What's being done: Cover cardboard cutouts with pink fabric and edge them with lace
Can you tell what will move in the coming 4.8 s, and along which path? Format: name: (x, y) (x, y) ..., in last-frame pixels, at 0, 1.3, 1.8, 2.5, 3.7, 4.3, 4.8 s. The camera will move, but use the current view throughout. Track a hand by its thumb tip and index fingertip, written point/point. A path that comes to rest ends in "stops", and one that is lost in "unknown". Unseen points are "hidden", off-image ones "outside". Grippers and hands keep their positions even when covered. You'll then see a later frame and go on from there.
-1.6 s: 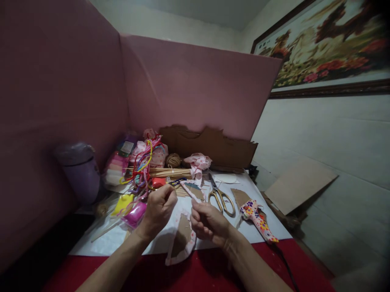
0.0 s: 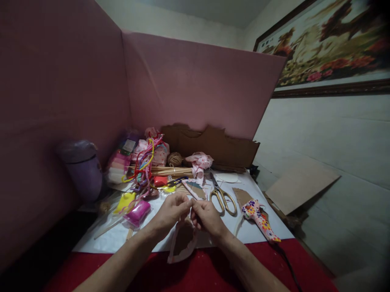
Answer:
left hand: (195, 199)/(189, 209) (187, 206)/(188, 213) (178, 188)/(174, 200) (192, 204)/(197, 207) (193, 205)/(194, 205) (192, 199)/(193, 200) (194, 201)/(193, 208)
right hand: (191, 196)/(192, 217) (191, 197)/(189, 212) (195, 199)/(197, 217) (191, 206)/(194, 217) (192, 205)/(198, 219) (192, 200)/(197, 219) (193, 195)/(193, 218)

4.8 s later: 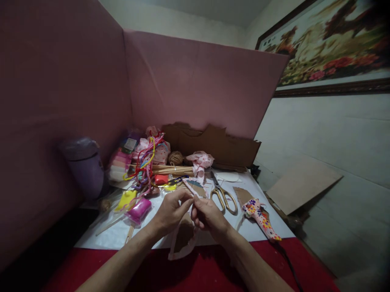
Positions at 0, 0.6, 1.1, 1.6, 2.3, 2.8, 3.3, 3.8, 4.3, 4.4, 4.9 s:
left hand: (194, 199)/(194, 206) (188, 198)/(185, 207) (184, 202)/(190, 201) (187, 203)/(189, 209) (182, 193)/(182, 200) (187, 202)/(188, 208) (180, 198)/(180, 203) (176, 191)/(176, 197) (190, 202)/(194, 203) (188, 202)/(194, 203) (191, 200)/(196, 200)
right hand: (194, 193)/(193, 216) (195, 193)/(194, 211) (196, 192)/(193, 212) (192, 194)/(191, 215) (193, 193)/(193, 214) (192, 194)/(191, 215) (191, 196)/(192, 217) (194, 194)/(194, 212) (189, 203)/(195, 219) (190, 203)/(197, 219) (193, 201)/(201, 218)

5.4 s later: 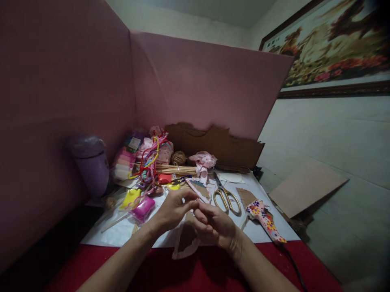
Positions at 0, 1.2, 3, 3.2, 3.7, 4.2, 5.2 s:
fan-shaped cardboard cutout with pink fabric: (187, 237) (187, 237) (187, 237) (194, 238) (198, 213) (191, 204) (202, 194)
left hand: (196, 201)/(200, 200) (176, 179)/(180, 182) (180, 217)/(177, 208) (185, 219)/(183, 208) (197, 201)/(195, 202) (189, 198)/(188, 191) (190, 229)/(192, 221)
right hand: (197, 200)/(206, 221) (203, 195)/(207, 207) (198, 202)/(200, 212) (196, 206)/(199, 212) (203, 191)/(207, 188) (198, 198)/(198, 201) (209, 191)/(209, 194)

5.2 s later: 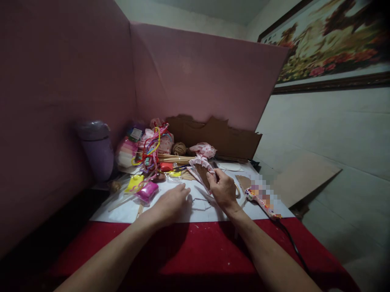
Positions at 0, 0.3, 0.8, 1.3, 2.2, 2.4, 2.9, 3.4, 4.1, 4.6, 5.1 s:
fan-shaped cardboard cutout with pink fabric: (203, 172) (203, 174) (204, 172) (203, 171) (199, 176) (198, 175) (194, 178) (193, 185) (198, 186) (192, 180) (182, 170)
left hand: (192, 204)/(194, 198) (209, 278)/(224, 269) (234, 277)/(236, 243) (194, 204)/(196, 192) unknown
right hand: (209, 173)/(209, 177) (209, 173)/(209, 176) (210, 172)/(209, 175) (210, 172)/(208, 176) (204, 174)/(206, 182) (203, 174)/(206, 181) (200, 175)/(202, 181) (206, 169)/(203, 182) (205, 171)/(204, 184) (202, 172)/(203, 185) (204, 170)/(196, 180)

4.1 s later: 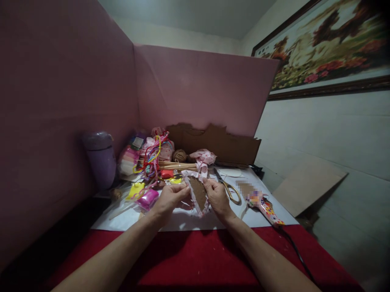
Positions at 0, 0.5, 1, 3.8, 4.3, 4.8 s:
fan-shaped cardboard cutout with pink fabric: (197, 192) (191, 186) (181, 177) (184, 180) (186, 183) (184, 186)
left hand: (193, 188)/(195, 196) (188, 181)/(187, 188) (185, 180)/(185, 179) (138, 208)/(141, 202) (174, 173)/(178, 178) (177, 175)/(184, 181)
right hand: (204, 178)/(204, 191) (201, 179)/(203, 191) (203, 177)/(196, 187) (193, 186)/(201, 193) (194, 188)/(200, 193) (195, 188)/(199, 192)

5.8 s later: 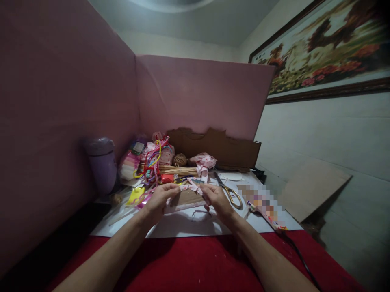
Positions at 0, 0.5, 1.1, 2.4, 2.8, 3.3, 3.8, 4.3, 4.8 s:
fan-shaped cardboard cutout with pink fabric: (186, 196) (183, 208) (182, 213) (182, 215) (183, 215) stops
floral hot glue gun: (264, 210) (264, 210) (264, 210) (264, 210) (264, 210) (264, 210) (269, 205) (268, 206) (282, 196)
left hand: (184, 189)/(181, 191) (189, 195)/(185, 198) (191, 198)/(185, 203) (193, 198)/(188, 202) (193, 199)/(190, 202) (193, 194)/(190, 198) (192, 196)/(188, 198) (192, 198)/(190, 201) (192, 198)/(190, 199)
right hand: (199, 184)/(202, 197) (192, 195)/(190, 198) (190, 197)/(191, 200) (190, 197)/(192, 200) (191, 193)/(192, 200) (264, 193)/(271, 197) (269, 208)/(268, 199) (266, 213)/(269, 209) (274, 205)/(281, 211)

